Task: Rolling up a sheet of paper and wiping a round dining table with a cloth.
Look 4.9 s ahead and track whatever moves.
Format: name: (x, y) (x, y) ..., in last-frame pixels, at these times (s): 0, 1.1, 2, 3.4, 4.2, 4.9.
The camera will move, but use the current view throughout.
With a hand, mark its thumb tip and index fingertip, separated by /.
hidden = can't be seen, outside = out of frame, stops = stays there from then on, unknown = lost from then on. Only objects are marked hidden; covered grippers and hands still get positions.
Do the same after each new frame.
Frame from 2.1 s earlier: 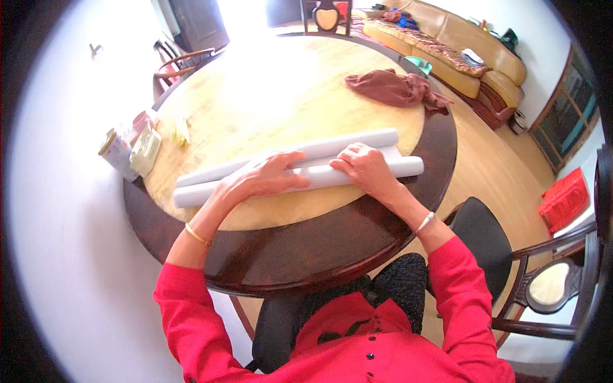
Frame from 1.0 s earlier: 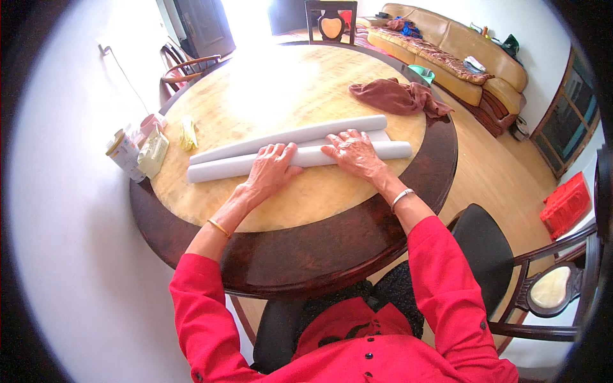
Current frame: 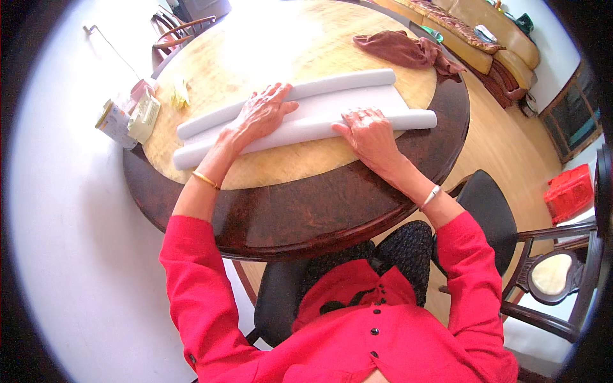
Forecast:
white rolled sheet of paper: (305, 115) (290, 97) (308, 140) (306, 124) (301, 105) (312, 88)
left hand: (293, 109)/(288, 90) (305, 92)/(290, 74) (320, 151)/(308, 137) (322, 133)/(318, 120) (324, 112)/(322, 96) (304, 103)/(299, 80)
right hand: (336, 127)/(347, 116) (328, 112)/(334, 83) (356, 146)/(364, 133) (353, 124)/(361, 113) (349, 91)/(355, 83) (331, 105)/(343, 76)

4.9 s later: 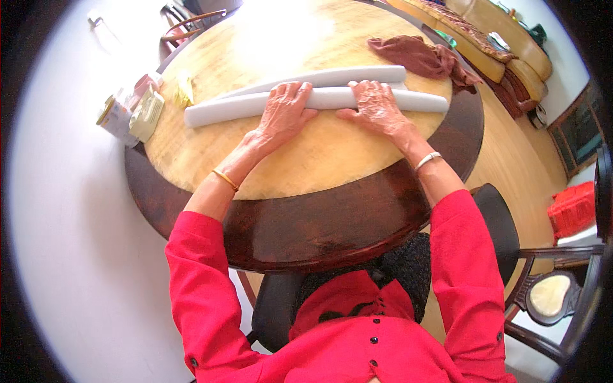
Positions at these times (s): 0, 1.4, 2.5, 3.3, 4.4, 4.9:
white rolled sheet of paper: (321, 95) (330, 128) (324, 130) (310, 140) (312, 164) (314, 161)
left hand: (312, 111)/(308, 86) (309, 116)/(305, 110) (308, 96)/(303, 76) (300, 147)/(296, 125) (307, 184)/(300, 156) (295, 156)/(302, 149)
right hand: (340, 114)/(354, 83) (338, 153)/(352, 131) (341, 171)/(348, 145) (322, 142)/(339, 129) (351, 184)/(349, 148) (339, 195)/(333, 157)

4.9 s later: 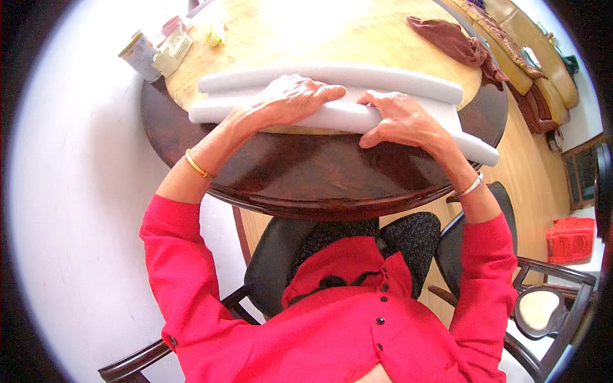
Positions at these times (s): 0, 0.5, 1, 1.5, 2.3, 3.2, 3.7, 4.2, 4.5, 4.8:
white rolled sheet of paper: (347, 105) (344, 103) (346, 105) (347, 101) (355, 84) (368, 67) (377, 61) (375, 60) (378, 91) (386, 81)
left hand: (330, 96)/(335, 93) (343, 89)/(334, 94) (348, 86)/(332, 96) (345, 79)/(327, 89) (342, 102)/(344, 78) (361, 77)/(357, 55) (365, 60)/(373, 59) (364, 75)/(367, 48) (373, 104)/(368, 77) (375, 87)/(365, 74)
right hand: (367, 142)/(365, 107) (359, 139)/(356, 108) (342, 145)/(350, 117) (343, 128)/(351, 101) (364, 79)/(368, 69) (380, 65)/(386, 66) (393, 74)/(398, 63) (394, 83)/(398, 65) (409, 117)/(406, 92) (401, 98)/(408, 86)

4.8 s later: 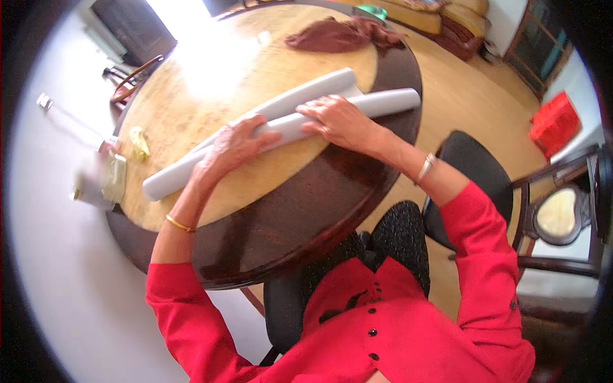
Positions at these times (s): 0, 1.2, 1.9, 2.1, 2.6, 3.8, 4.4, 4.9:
white rolled sheet of paper: (284, 123) (284, 124) (272, 113) (278, 105) (284, 112) (254, 125) (262, 103) (290, 134)
left hand: (275, 135)/(264, 125) (287, 149)/(269, 130) (264, 105)/(251, 94) (274, 112)/(260, 103) (287, 124)/(269, 109) (277, 117)/(268, 100) (260, 106)/(249, 94) (277, 155)/(274, 131)
right hand: (303, 130)/(305, 113) (306, 125)/(298, 107) (295, 98)/(307, 96) (296, 84)/(302, 82) (314, 101)/(316, 95) (298, 93)/(300, 87) (284, 119)/(281, 86) (307, 148)/(309, 123)

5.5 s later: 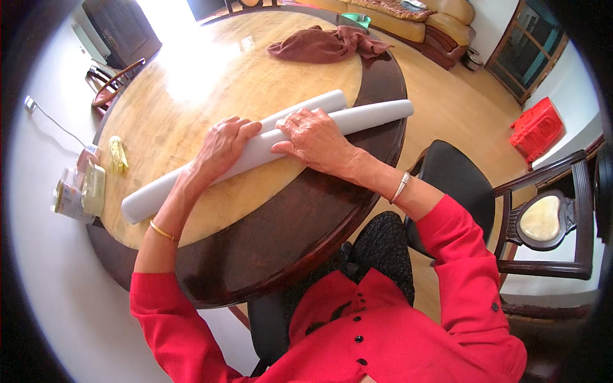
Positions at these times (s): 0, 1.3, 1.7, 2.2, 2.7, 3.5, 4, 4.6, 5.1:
white rolled sheet of paper: (264, 144) (264, 144) (268, 149) (251, 139) (254, 125) (270, 146) (268, 131) (285, 124) (285, 129)
left hand: (261, 139)/(254, 135) (243, 135)/(241, 136) (248, 142)/(242, 130) (223, 115)/(220, 107) (253, 148)/(240, 123) (267, 167)/(255, 141) (251, 130)/(252, 124) (252, 127)/(247, 128) (248, 125)/(236, 122)
right hand: (276, 151)/(282, 127) (284, 163)/(284, 130) (288, 173)/(284, 139) (262, 144)/(279, 124) (261, 119)/(276, 108) (291, 157)/(288, 135) (283, 144)/(278, 125) (277, 154)/(268, 117) (278, 153)/(278, 131)

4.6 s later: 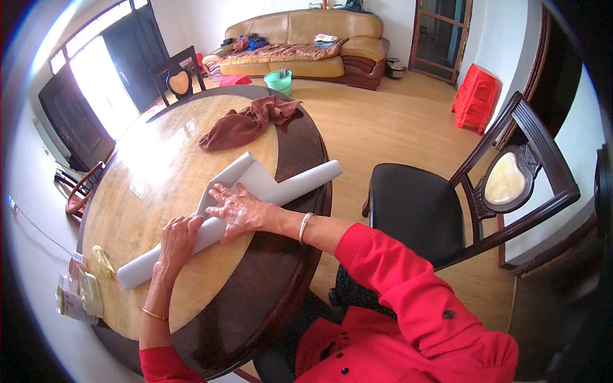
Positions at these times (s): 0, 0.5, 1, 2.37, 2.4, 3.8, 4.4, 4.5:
white rolled sheet of paper: (225, 213) (227, 216) (224, 210) (210, 232) (207, 233) (201, 232) (199, 224) (200, 224)
left hand: (200, 224)/(197, 224) (199, 222)/(189, 221) (170, 202)/(169, 203) (161, 254)/(151, 232) (156, 257)/(148, 235) (184, 244)/(175, 225) (162, 231)/(159, 233) (174, 234)/(170, 236)
right hand: (227, 240)/(211, 210) (226, 239)/(220, 221) (228, 241)/(222, 227) (237, 248)/(221, 227) (237, 248)/(220, 228) (229, 220)/(219, 192) (222, 223)/(219, 209) (221, 214)/(217, 202)

